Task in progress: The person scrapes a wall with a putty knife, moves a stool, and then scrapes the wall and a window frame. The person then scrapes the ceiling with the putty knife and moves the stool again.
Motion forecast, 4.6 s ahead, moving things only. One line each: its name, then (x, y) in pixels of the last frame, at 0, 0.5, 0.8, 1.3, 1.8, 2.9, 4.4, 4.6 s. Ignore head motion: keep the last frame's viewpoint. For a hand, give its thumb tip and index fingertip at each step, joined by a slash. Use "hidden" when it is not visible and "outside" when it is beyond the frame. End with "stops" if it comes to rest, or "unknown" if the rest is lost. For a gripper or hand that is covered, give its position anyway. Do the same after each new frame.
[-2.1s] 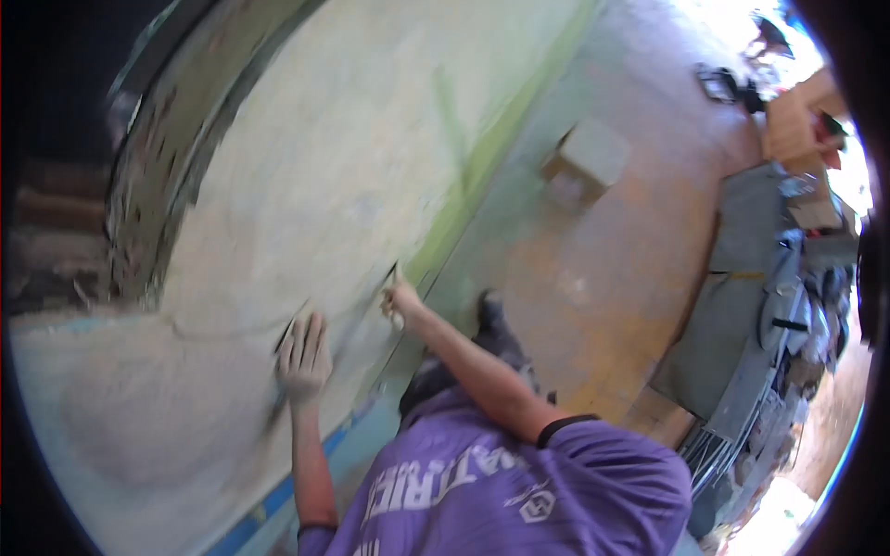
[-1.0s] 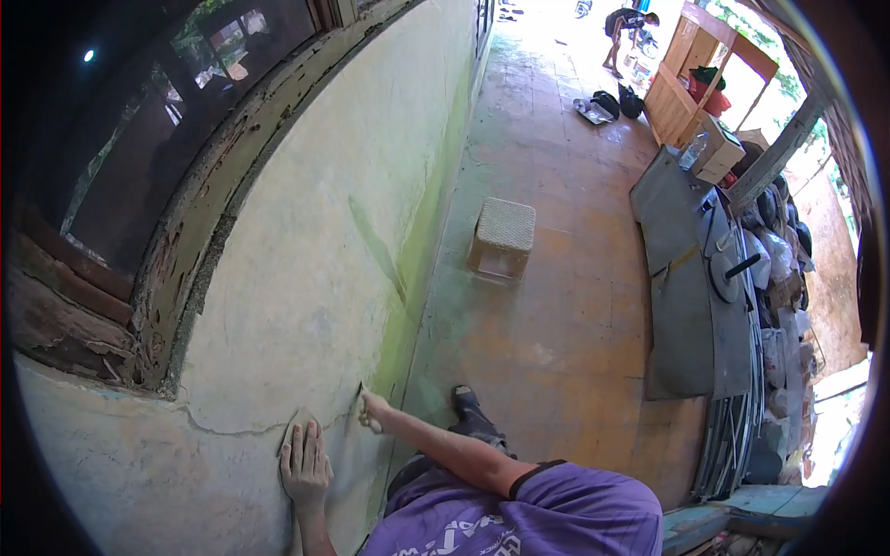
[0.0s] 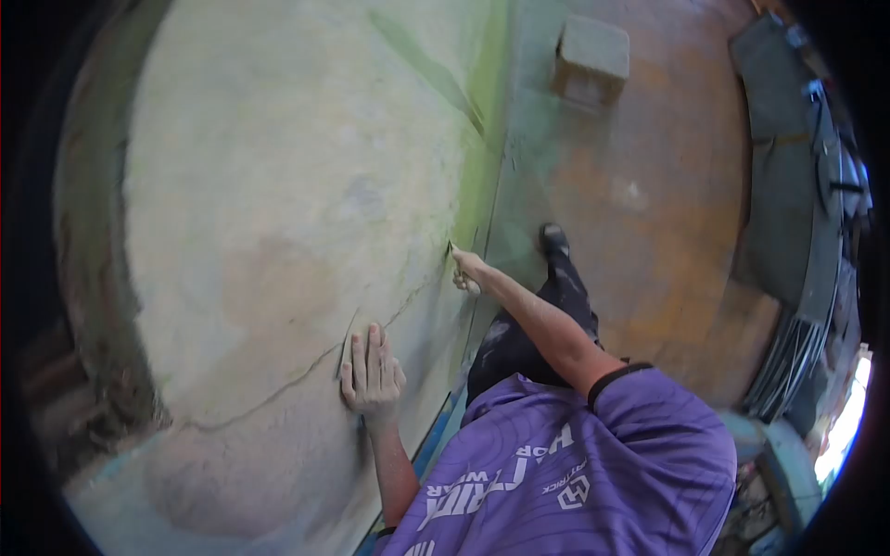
putty knife with white handle: (458, 263) (462, 260) (469, 254) (462, 265) (459, 284) (576, 92) (506, 77) (491, 83)
piece of sandpaper: (355, 347) (362, 340) (362, 335) (362, 335) (365, 333) (519, 157) (421, 124) (397, 97)
left hand: (382, 359)/(381, 337) (389, 347)/(384, 333) (391, 347)/(384, 334) (390, 347)/(380, 334) (395, 344)/(389, 326) (545, 160)/(525, 148) (439, 128)/(402, 112) (408, 114)/(386, 81)
right hand: (451, 248)/(446, 260) (462, 252)/(457, 244) (465, 250)/(462, 240) (461, 259)/(459, 248) (456, 282)/(451, 268) (578, 92)/(585, 107) (489, 74)/(490, 80) (474, 79)/(475, 83)

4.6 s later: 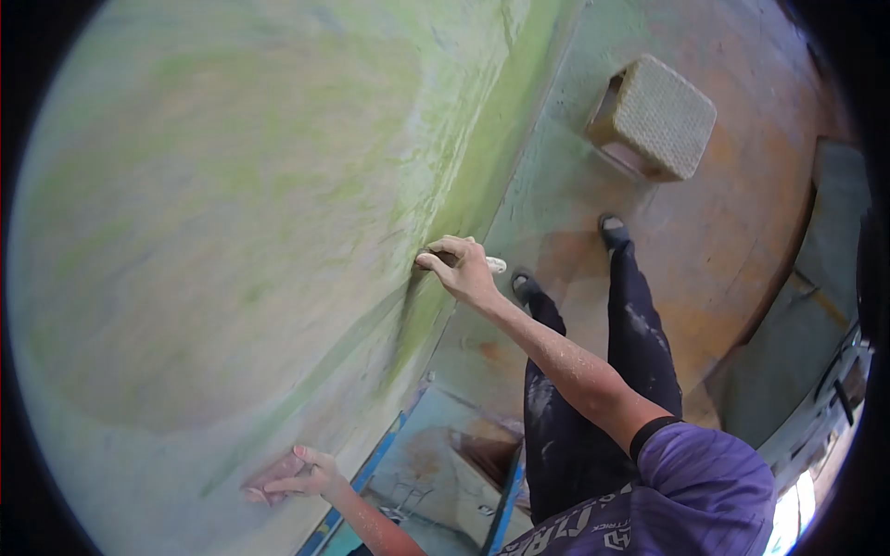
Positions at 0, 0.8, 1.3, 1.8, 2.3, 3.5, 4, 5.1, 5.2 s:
putty knife with white handle: (451, 260) (455, 250) (472, 230) (467, 229) (435, 225) (468, 216) (479, 212) (457, 234) (468, 226)
piece of sandpaper: (274, 475) (286, 457) (284, 459) (287, 454) (432, 367) (516, 194) (526, 213) (505, 211) (516, 217)
left hand: (293, 446)/(257, 487) (309, 428)/(270, 453) (310, 426)/(266, 450) (306, 420)/(268, 439) (446, 371)/(447, 353) (505, 198)/(497, 185) (513, 201)/(504, 189) (498, 204)/(490, 192) (496, 207)/(488, 195)
right hand: (423, 256)/(428, 250) (428, 252)/(434, 250) (446, 224)/(450, 224) (445, 222)/(445, 223) (413, 225)/(412, 219) (442, 219)/(450, 214) (453, 214)/(460, 213) (430, 236)/(438, 230) (442, 226)/(448, 224)

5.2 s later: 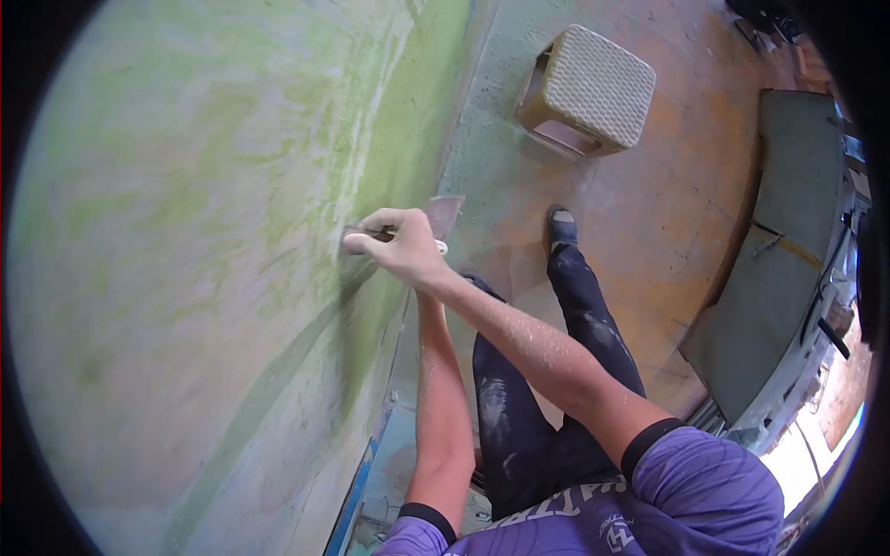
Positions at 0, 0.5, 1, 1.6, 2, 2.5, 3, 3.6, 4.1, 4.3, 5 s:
putty knife with white handle: (384, 236) (352, 248) (488, 441) (694, 478) (709, 475) (663, 325) (408, 269) (360, 279) (381, 262) (359, 274) (357, 270)
piece of sandpaper: (444, 215) (434, 232) hidden hidden hidden (700, 323) (556, 297) (416, 273) (421, 256) (397, 261) (405, 261)
left hand: (417, 208)/(408, 196) (396, 229)/(387, 216) (547, 417)/(535, 403) (701, 464)/(682, 454) (708, 466)/(697, 455) (694, 339)/(690, 315) (452, 265)/(451, 248) (397, 288)/(410, 265) (406, 267)/(412, 248) (391, 283)/(394, 258) (391, 279)/(407, 251)
right hand: (351, 242)/(361, 238) (308, 258)/(325, 261) (517, 487)/(522, 444) (715, 522)/(707, 506) (727, 513)/(731, 489) (666, 352)/(666, 332) (386, 283)/(404, 268) (346, 292)/(354, 276) (356, 272)/(363, 256) (339, 291)/(347, 271) (337, 288)/(346, 263)

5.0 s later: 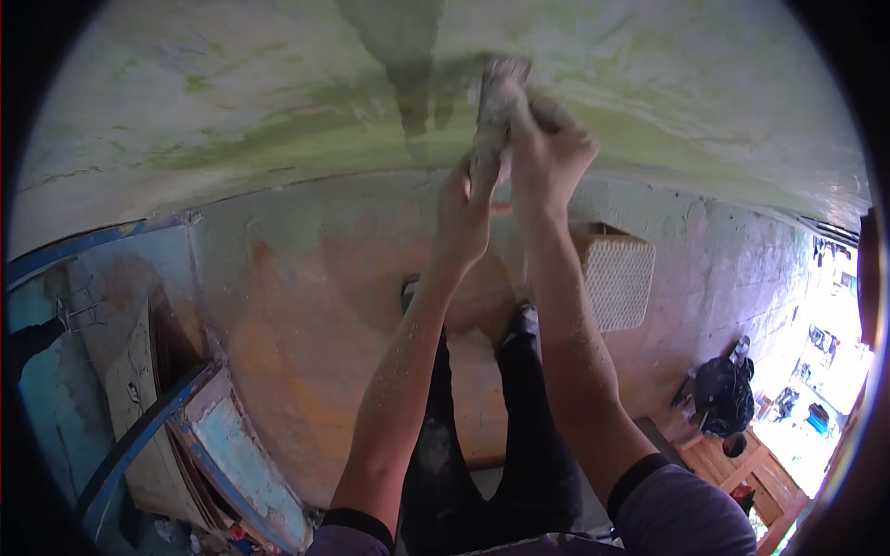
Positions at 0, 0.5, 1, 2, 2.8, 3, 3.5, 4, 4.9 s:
putty knife with white handle: (494, 111) (502, 123) (492, 140) (454, 146) (501, 445) (534, 520) outside outside (452, 279)
piece of sandpaper: (503, 167) (501, 180) (500, 190) hidden (511, 478) (541, 536) outside outside hidden
left hand: (491, 155)/(501, 164) (501, 158)/(502, 153) (487, 172)/(493, 180) (459, 175)/(466, 186) (492, 473)/(499, 476) (537, 523)/(540, 512) outside outside/(349, 555) (475, 319)/(467, 306)
right hand: (499, 91)/(509, 98) (514, 101)/(518, 115) (500, 118)/(507, 131) (460, 119)/(471, 138) (501, 461)/(506, 455) (536, 536)/(540, 519) outside outside (456, 265)/(457, 276)

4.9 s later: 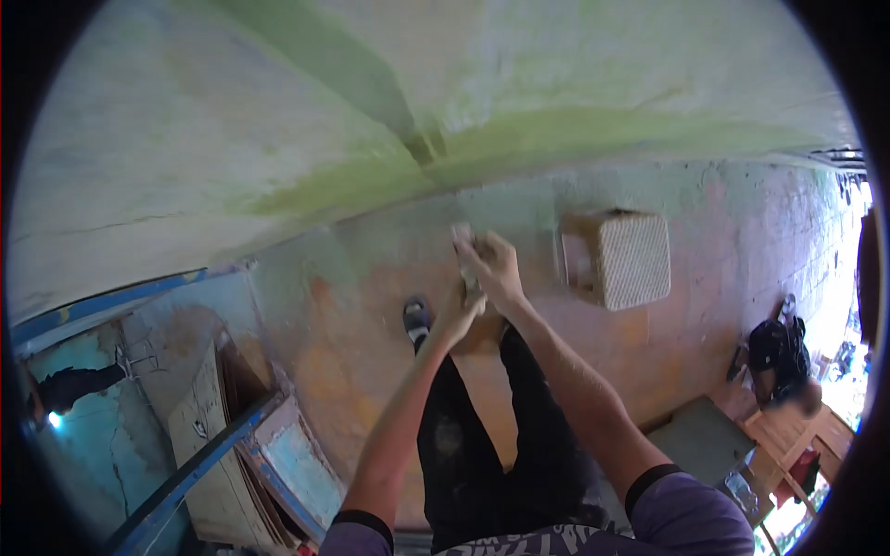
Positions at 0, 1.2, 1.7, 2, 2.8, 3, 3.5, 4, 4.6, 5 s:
putty knife with white handle: (466, 260) (445, 170) (444, 171) (443, 172) (439, 152) (437, 154) (445, 155) (448, 143) (477, 115) (503, 187)
piece of sandpaper: hidden (459, 215) (493, 199) (494, 201) (497, 192) (498, 190) (501, 183) (507, 186) (538, 170) (512, 299)
left hand: (489, 289)/(485, 283) (463, 197)/(463, 196) (464, 198)/(464, 194) (459, 202)/(459, 192) (457, 182)/(454, 164) (458, 184)/(453, 166) (467, 184)/(465, 167) (467, 183)/(468, 164) (493, 157)/(496, 136) (522, 258)/(506, 289)
right hand: (463, 246)/(467, 256) (439, 150)/(448, 161) (438, 149)/(449, 159) (437, 151)/(448, 162) (429, 127)/(441, 145) (428, 128)/(441, 150) (439, 127)/(446, 142) (445, 114)/(450, 133) (479, 69)/(480, 93) (502, 137)/(516, 195)

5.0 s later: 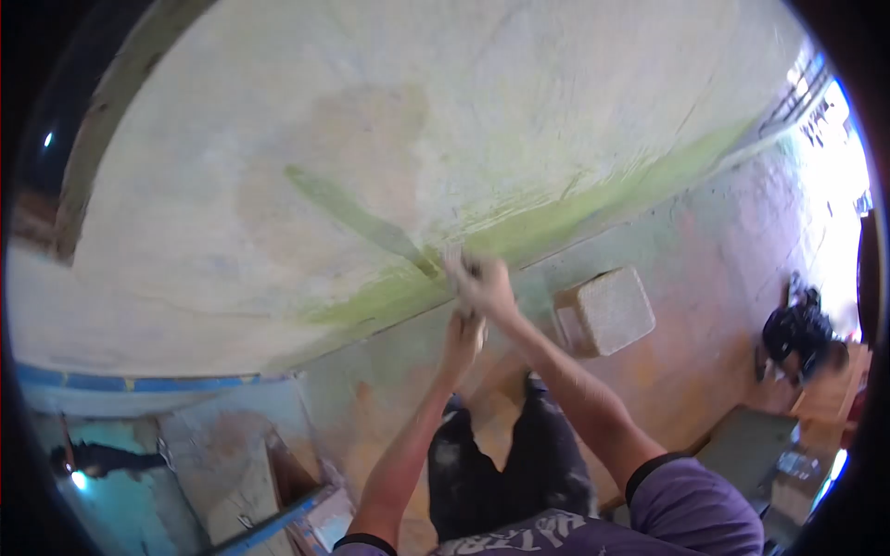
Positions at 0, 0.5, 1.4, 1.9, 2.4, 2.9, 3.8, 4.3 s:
putty knife with white handle: (459, 279) (482, 474) (557, 545) (469, 466) (486, 369) (453, 283) (444, 267) (434, 246)
piece of sandpaper: (480, 334) (494, 449) outside (450, 521) (457, 397) hidden hidden (479, 266)
left hand: (480, 312)/(476, 329) (500, 487)/(492, 486) outside (452, 528)/(449, 523) (459, 413)/(459, 398) (475, 309)/(471, 304) (462, 290)/(458, 281) (464, 286)/(463, 277)
right hand: (449, 260)/(463, 281) (486, 474)/(486, 465) (539, 540)/(540, 522) (441, 452)/(443, 453) (481, 364)/(486, 374) (446, 269)/(451, 277) (439, 255)/(444, 256) (431, 248)/(437, 248)

